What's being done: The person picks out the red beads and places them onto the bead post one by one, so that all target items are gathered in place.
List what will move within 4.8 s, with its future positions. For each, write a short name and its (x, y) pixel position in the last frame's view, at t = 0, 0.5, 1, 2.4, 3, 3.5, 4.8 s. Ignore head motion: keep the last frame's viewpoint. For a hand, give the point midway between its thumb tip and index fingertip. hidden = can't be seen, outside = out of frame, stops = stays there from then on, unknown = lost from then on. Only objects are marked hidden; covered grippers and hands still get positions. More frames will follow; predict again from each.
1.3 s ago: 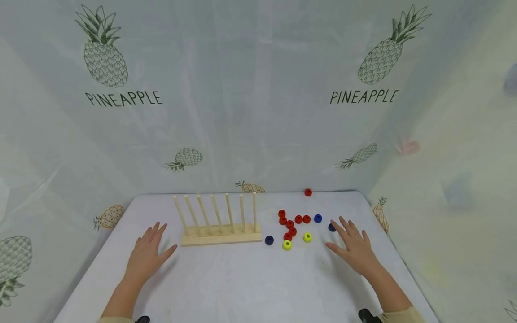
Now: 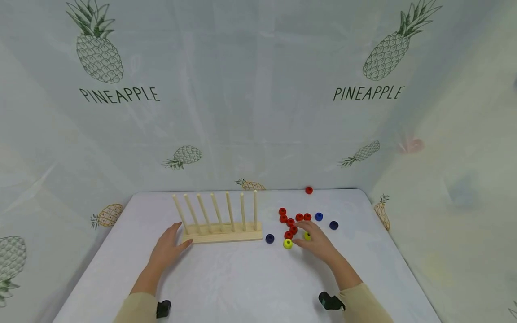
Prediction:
red wooden bead: (288, 235) (288, 235) (288, 235) (288, 234) (289, 233) (287, 229) (277, 208)
right hand: (295, 235) (290, 235) (287, 236) (289, 239) (289, 238) (287, 233) (277, 211)

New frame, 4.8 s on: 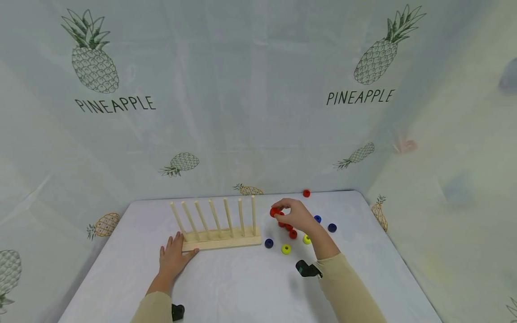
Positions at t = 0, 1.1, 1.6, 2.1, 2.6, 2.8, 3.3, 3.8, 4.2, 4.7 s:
red wooden bead: (275, 212) (262, 195) (255, 194) (253, 194) (253, 195) (253, 196) (253, 197) (253, 197) (253, 198) (254, 218)
right hand: (275, 215) (261, 197) (253, 196) (250, 196) (251, 198) stops

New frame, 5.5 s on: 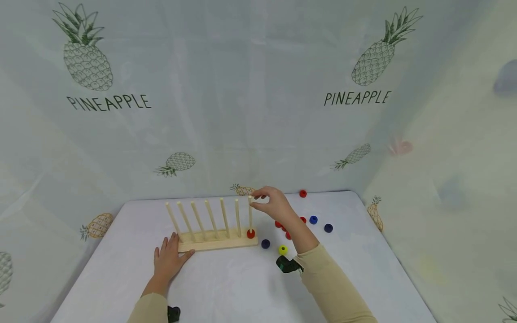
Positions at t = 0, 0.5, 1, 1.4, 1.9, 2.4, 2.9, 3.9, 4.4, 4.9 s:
right hand: (251, 203) (262, 212) (272, 222) (280, 228) (284, 233) (287, 235) (290, 238) (290, 238) (287, 238) (283, 234)

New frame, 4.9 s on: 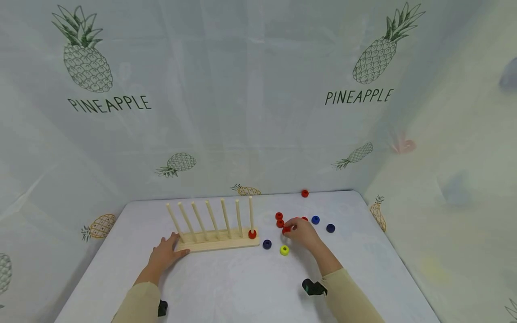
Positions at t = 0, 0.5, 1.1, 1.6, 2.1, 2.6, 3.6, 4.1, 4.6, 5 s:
red wooden bead: (287, 230) (281, 224) (278, 218) (275, 212) (269, 206) (265, 199) (255, 193) (250, 193) stops
right hand: (285, 234) (281, 227) (277, 220) (273, 215) (268, 207) (263, 202) (252, 196) (248, 195) stops

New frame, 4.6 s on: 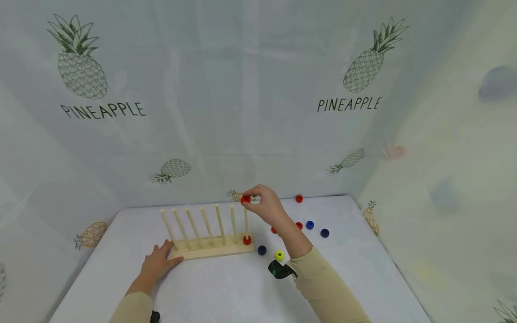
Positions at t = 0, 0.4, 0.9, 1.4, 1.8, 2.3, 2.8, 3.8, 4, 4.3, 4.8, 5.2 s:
red wooden bead: (245, 199) (245, 200) (245, 204) (245, 204) (246, 204) (245, 234) stops
right hand: (242, 202) (242, 203) (241, 205) (242, 206) (242, 207) (245, 206) (253, 208) (270, 222) (272, 224) (276, 226) (278, 225) (281, 227)

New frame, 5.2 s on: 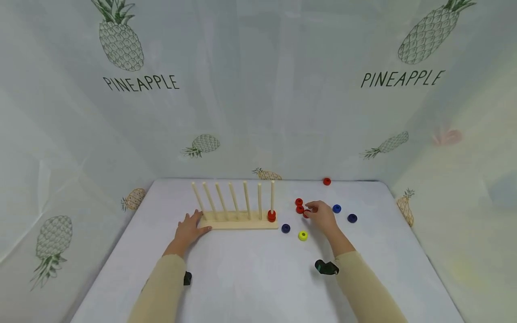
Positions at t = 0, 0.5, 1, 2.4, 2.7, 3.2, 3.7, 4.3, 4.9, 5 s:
red wooden bead: (306, 214) (307, 213) (309, 213) (308, 212) (307, 211) (305, 207) (303, 201) (299, 197) (295, 192) (295, 191)
right hand: (308, 211) (308, 216) (308, 217) (308, 215) (307, 214) (305, 210) (302, 204) (298, 199) (293, 193) (293, 192)

